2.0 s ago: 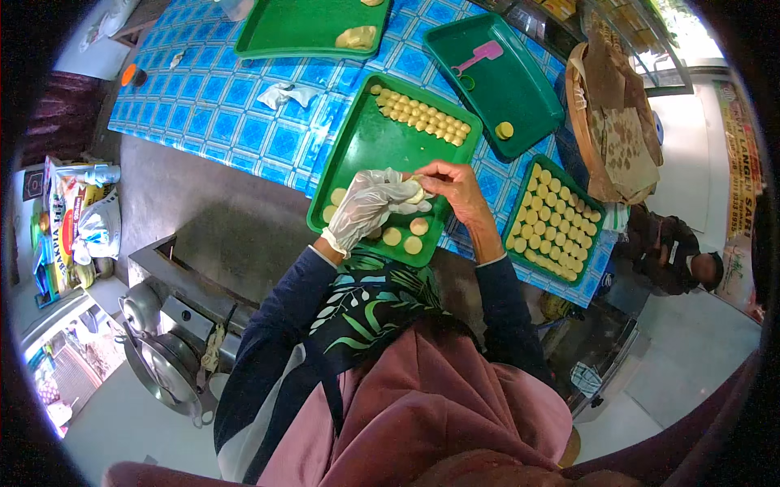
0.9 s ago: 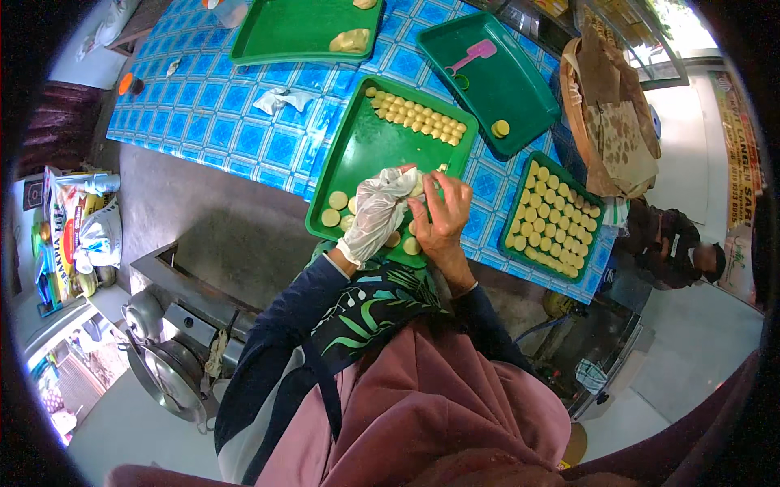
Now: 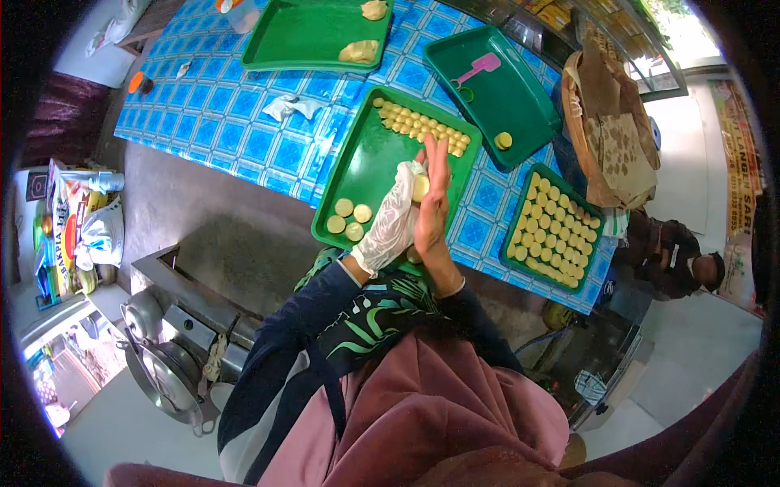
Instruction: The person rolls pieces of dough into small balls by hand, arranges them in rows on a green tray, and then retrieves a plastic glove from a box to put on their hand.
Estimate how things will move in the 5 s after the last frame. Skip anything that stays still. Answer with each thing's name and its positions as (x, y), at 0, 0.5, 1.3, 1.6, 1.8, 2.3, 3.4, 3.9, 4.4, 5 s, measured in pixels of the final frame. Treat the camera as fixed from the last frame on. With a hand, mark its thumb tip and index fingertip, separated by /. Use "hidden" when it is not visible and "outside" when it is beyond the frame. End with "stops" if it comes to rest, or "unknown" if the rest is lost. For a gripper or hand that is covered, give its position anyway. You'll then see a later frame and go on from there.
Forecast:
round filled dough pastry: (419, 187) (423, 188) (419, 187) (412, 184) (418, 195) (421, 182) (409, 192) (422, 176) (452, 197) (475, 201)
left hand: (405, 171)/(425, 155) (403, 171)/(424, 163) (407, 182)/(416, 170) (411, 177)/(413, 166) (409, 179)/(417, 175) (393, 171)/(421, 166) (392, 189)/(403, 186) (419, 181)/(423, 171) (442, 190)/(452, 186) (473, 209)/(476, 197)
right hand: (436, 193)/(442, 140) (410, 203)/(434, 166) (416, 208)/(451, 173) (415, 215)/(458, 181) (418, 211)/(457, 175) (420, 204)/(455, 169) (421, 190)/(415, 177) (426, 183)/(421, 170) (455, 191)/(447, 179) (462, 214)/(481, 184)

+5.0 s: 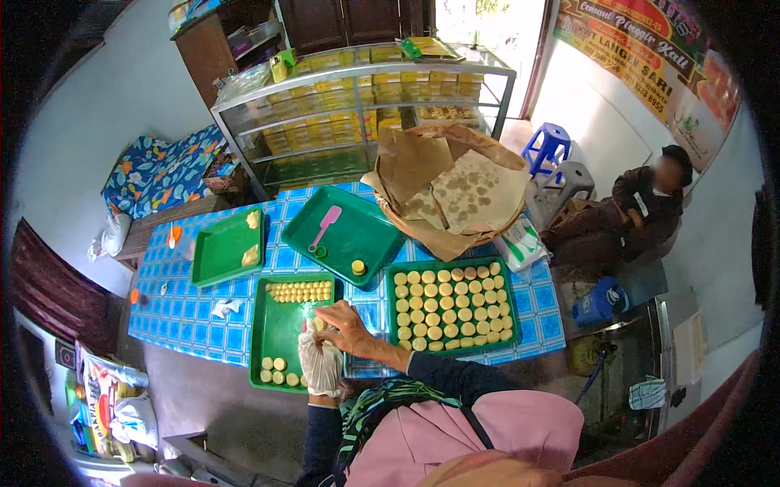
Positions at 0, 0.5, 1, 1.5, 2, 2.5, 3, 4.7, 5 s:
round filled dough pastry: (319, 323) (328, 310) (313, 315) (289, 330) (294, 332) (298, 327) (302, 335) (290, 365) (290, 365)
left hand: (316, 329)/(321, 320) (332, 316)/(329, 302) (311, 322)/(315, 308) (272, 331)/(284, 317) (274, 328)/(276, 314) (281, 333)/(289, 324) (286, 334)/(294, 332) (198, 389)/(203, 377) (205, 404)/(210, 390)
right hand: (320, 336)/(314, 310) (331, 321)/(325, 292) (316, 329)/(314, 295) (294, 343)/(283, 310) (295, 336)/(293, 321) (299, 333)/(304, 314) (305, 341)/(298, 325) (335, 312)/(336, 312) (316, 317)/(318, 316)

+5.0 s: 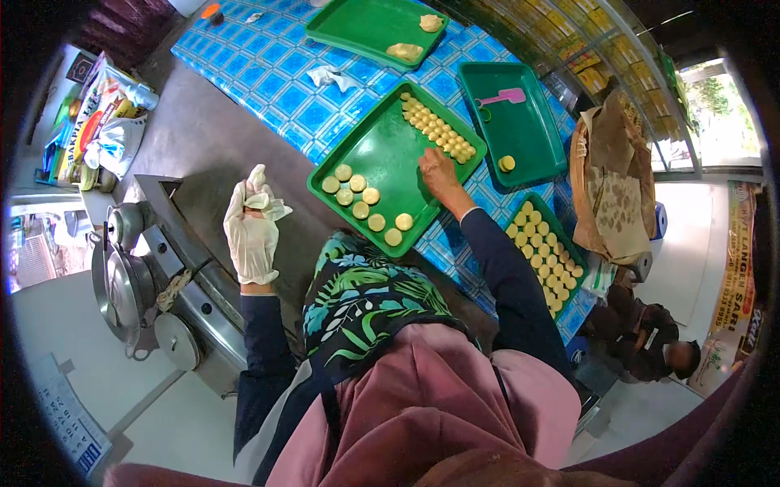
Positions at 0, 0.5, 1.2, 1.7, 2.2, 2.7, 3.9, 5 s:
small pale dough piece: hidden (424, 121) (420, 150) (421, 160) (415, 154) (419, 158) (418, 162) (432, 166)
left hand: (240, 188)/(259, 171) (262, 125)/(277, 122) (356, 145)/(364, 134) (406, 169)/(417, 159) (387, 158)/(397, 145) (407, 175)/(421, 156) (397, 152)/(399, 148) (414, 170)/(413, 158)
right hand: (424, 164)/(426, 165) (434, 130)/(431, 125) (432, 163)/(432, 164) (443, 166)/(447, 154) (446, 151)/(451, 125) (440, 188)/(444, 166) (431, 184)/(426, 160) (520, 178)/(518, 172)

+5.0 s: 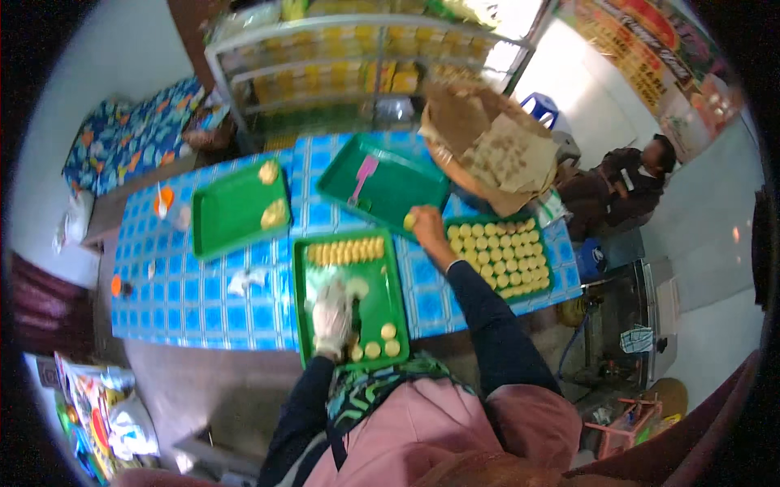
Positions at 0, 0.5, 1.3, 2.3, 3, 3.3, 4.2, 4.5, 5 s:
small pale dough piece: (357, 289) (357, 289) (346, 289) (352, 285) (350, 282) (342, 281) (336, 281) (351, 284) (354, 293)
yellow filling disc: (409, 222) (390, 243) (352, 285) hidden (353, 283) (345, 282) hidden hidden hidden
left hand: (349, 295)/(340, 288) (342, 294)/(336, 301) (342, 291)/(338, 293) (354, 283)/(352, 288) (352, 291)/(350, 288) (343, 284)/(346, 279) (344, 285)/(339, 281) (355, 287)/(355, 277) (359, 290)/(358, 281)
right hand: (416, 218)/(411, 215) (393, 221)/(392, 218) (359, 290)/(351, 274) (353, 290)/(354, 282) (356, 285)/(354, 279) (355, 287)/(349, 279) (363, 296)/(355, 283) (364, 274)/(361, 278) (371, 298)/(369, 281)

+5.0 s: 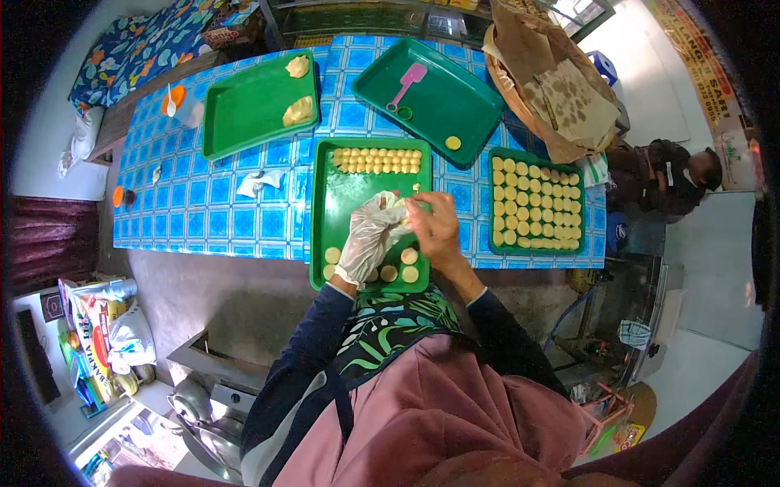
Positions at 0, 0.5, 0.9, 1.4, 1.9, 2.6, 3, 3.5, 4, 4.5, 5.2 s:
small pale dough piece: (401, 211) (414, 217) (413, 207) (415, 208) (413, 216) (431, 206) (450, 192) (452, 191) (439, 192) (396, 192) (387, 241)
left hand: (400, 205)/(400, 195) (419, 228)/(419, 203) (409, 196)/(408, 190) (403, 195)/(416, 193) (410, 212)/(411, 208) (419, 197)/(423, 191) (439, 183)/(441, 177) (405, 157)/(455, 156) (390, 168)/(433, 167) (381, 180)/(393, 165) (199, 204)/(213, 187)
right hand: (412, 217)/(412, 197) (427, 219)/(419, 205) (415, 205)/(418, 188) (427, 178)/(400, 188) (421, 206)/(418, 203) (439, 210)/(438, 194) (449, 200)/(452, 184) (434, 216)/(440, 187) (422, 198)/(440, 161) (392, 209)/(408, 170) (392, 244)/(389, 231)

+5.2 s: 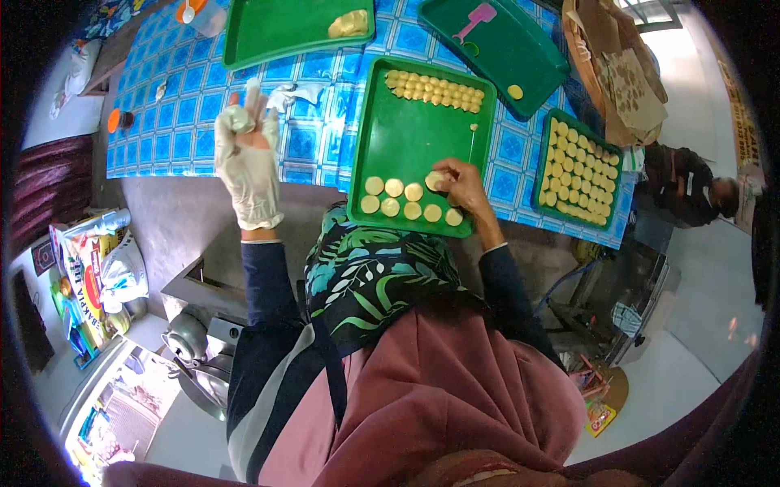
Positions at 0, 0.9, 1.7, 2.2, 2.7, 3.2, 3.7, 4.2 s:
small pale dough piece: hidden hidden (389, 86) (438, 135) (427, 134) (424, 152) (433, 144) (426, 133)
left hand: (222, 118)/(240, 99) (273, 121)/(295, 101) (282, 131)/(301, 112) (344, 119)/(361, 131) (364, 110)/(379, 120) (380, 126)/(384, 128) (418, 154)/(425, 136) (396, 158)/(392, 147)
right hand: (435, 184)/(434, 170) (486, 107)/(486, 105) (399, 101)/(396, 97) (439, 132)/(440, 130) (434, 142)/(429, 138) (428, 150)/(428, 143) (449, 149)/(440, 140) (421, 103)/(404, 81)

